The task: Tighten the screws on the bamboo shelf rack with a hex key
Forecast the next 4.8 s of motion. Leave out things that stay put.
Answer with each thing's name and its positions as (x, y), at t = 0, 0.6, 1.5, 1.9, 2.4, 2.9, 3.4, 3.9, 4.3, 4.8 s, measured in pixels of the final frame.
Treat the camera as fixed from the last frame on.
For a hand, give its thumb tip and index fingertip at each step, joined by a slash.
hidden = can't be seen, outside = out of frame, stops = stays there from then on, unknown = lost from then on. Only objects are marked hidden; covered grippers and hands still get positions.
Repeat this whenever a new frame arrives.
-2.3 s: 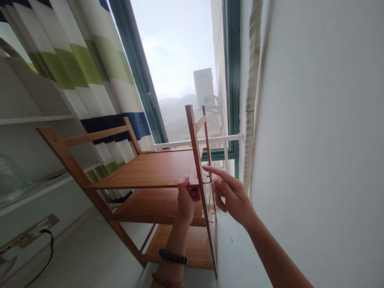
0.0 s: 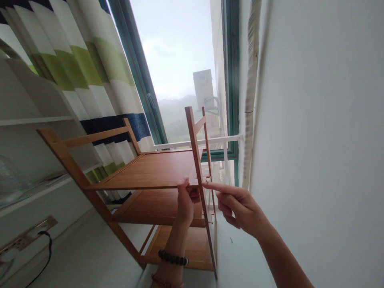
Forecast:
metal L-shaped hex key: (209, 183) (209, 191) (211, 180) (212, 194) (210, 178) (209, 192) (211, 179) (210, 195) (209, 176) (210, 195)
right hand: (218, 196)/(202, 185) (215, 201)/(199, 197) (223, 190)/(216, 181) (220, 206)/(209, 209) (216, 182)/(205, 173) (215, 202)/(201, 200) (215, 184)/(204, 176) (219, 207)/(205, 209) (215, 185)/(207, 169) (218, 214)/(208, 223)

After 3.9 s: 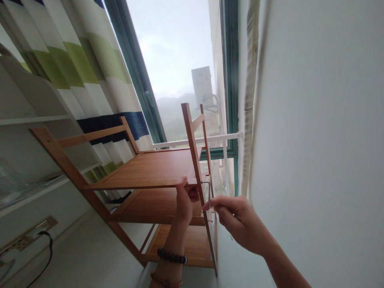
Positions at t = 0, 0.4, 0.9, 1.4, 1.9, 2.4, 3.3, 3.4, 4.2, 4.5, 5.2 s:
metal L-shaped hex key: (209, 194) (208, 175) (209, 194) (207, 188) (206, 179) (208, 178) (208, 193) (209, 191) (210, 178) (210, 193) (209, 174)
right hand: (218, 206)/(204, 208) (214, 184)/(206, 167) (218, 213)/(207, 222) (210, 197)/(197, 188) (209, 189)/(199, 176) (214, 189)/(202, 176) (213, 200)/(199, 198) (212, 199)/(198, 194) (216, 181)/(206, 176) (215, 204)/(205, 212) (213, 180)/(206, 165)

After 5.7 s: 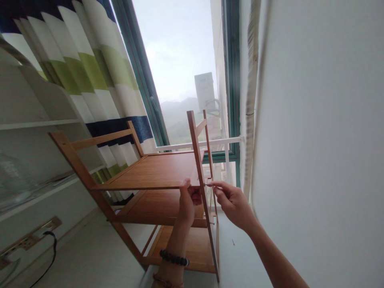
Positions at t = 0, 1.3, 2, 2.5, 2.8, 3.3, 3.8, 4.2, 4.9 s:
metal L-shaped hex key: (212, 185) (212, 196) (210, 196) (211, 176) (212, 195) (211, 178) (213, 193) (211, 188) (210, 177)
right hand: (216, 189)/(208, 186) (212, 213)/(215, 222) (216, 211)/(202, 203) (214, 176)/(207, 175) (215, 202)/(207, 217) (216, 176)/(201, 176) (217, 195)/(208, 202) (215, 191)/(203, 192) (217, 180)/(205, 170)

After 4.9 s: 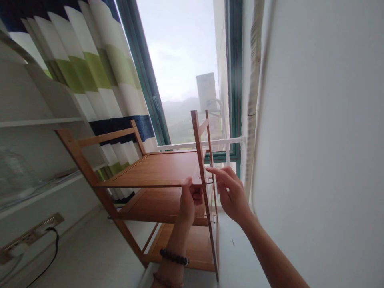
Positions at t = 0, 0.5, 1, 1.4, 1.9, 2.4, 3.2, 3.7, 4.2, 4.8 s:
metal L-shaped hex key: (212, 176) (213, 187) (211, 192) (212, 187) (213, 174) (214, 191) (209, 189) (213, 174) (214, 192) (210, 180)
left hand: (190, 178)/(201, 193) (189, 178)/(201, 193) (190, 178)/(201, 194) (190, 178)/(201, 194) (190, 178)/(201, 194) (190, 178)/(201, 193) (193, 177)/(208, 192) (192, 177)/(212, 196) (192, 177)/(210, 184) (191, 177)/(208, 183)
right hand: (219, 179)/(207, 169) (217, 193)/(211, 186) (216, 202)/(210, 194) (218, 192)/(211, 189) (217, 170)/(214, 167) (220, 200)/(214, 202) (210, 194)/(209, 191) (213, 168)/(211, 169) (219, 201)/(215, 209) (210, 181)/(212, 180)

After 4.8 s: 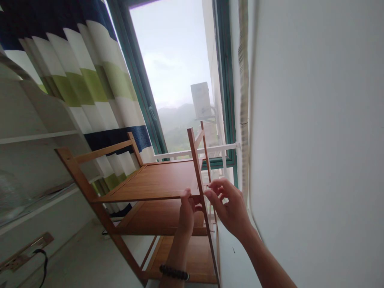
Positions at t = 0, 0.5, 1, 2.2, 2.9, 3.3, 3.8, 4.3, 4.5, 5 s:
metal L-shaped hex key: (208, 190) (211, 191) (210, 203) (210, 203) (209, 192) (210, 201) (212, 201) (210, 194) (209, 199) (209, 196)
right hand: (208, 192)/(209, 190) (213, 188)/(212, 194) (218, 217)/(207, 216) (215, 219)/(204, 217) (215, 192)/(208, 193) (215, 210)/(203, 207) (215, 203)/(206, 209) (214, 192)/(206, 195) (215, 203)/(203, 203) (214, 200)/(202, 198)

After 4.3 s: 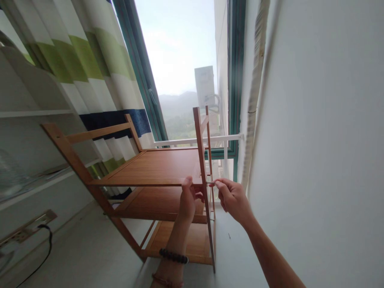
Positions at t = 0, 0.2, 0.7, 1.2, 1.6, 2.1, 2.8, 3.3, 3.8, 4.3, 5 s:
metal L-shaped hex key: (213, 183) (212, 188) (212, 185) (212, 183) (214, 188) (213, 178) (214, 175) (212, 180) (213, 193) (215, 194) (212, 187)
right hand: (217, 182)/(208, 184) (220, 193)/(206, 192) (218, 190)/(205, 187) (218, 192)/(204, 188) (218, 191)/(209, 192) (217, 177)/(209, 172) (218, 176)/(209, 172) (219, 188)/(205, 185) (220, 197)/(206, 198) (218, 197)/(205, 201) (222, 193)/(207, 190)

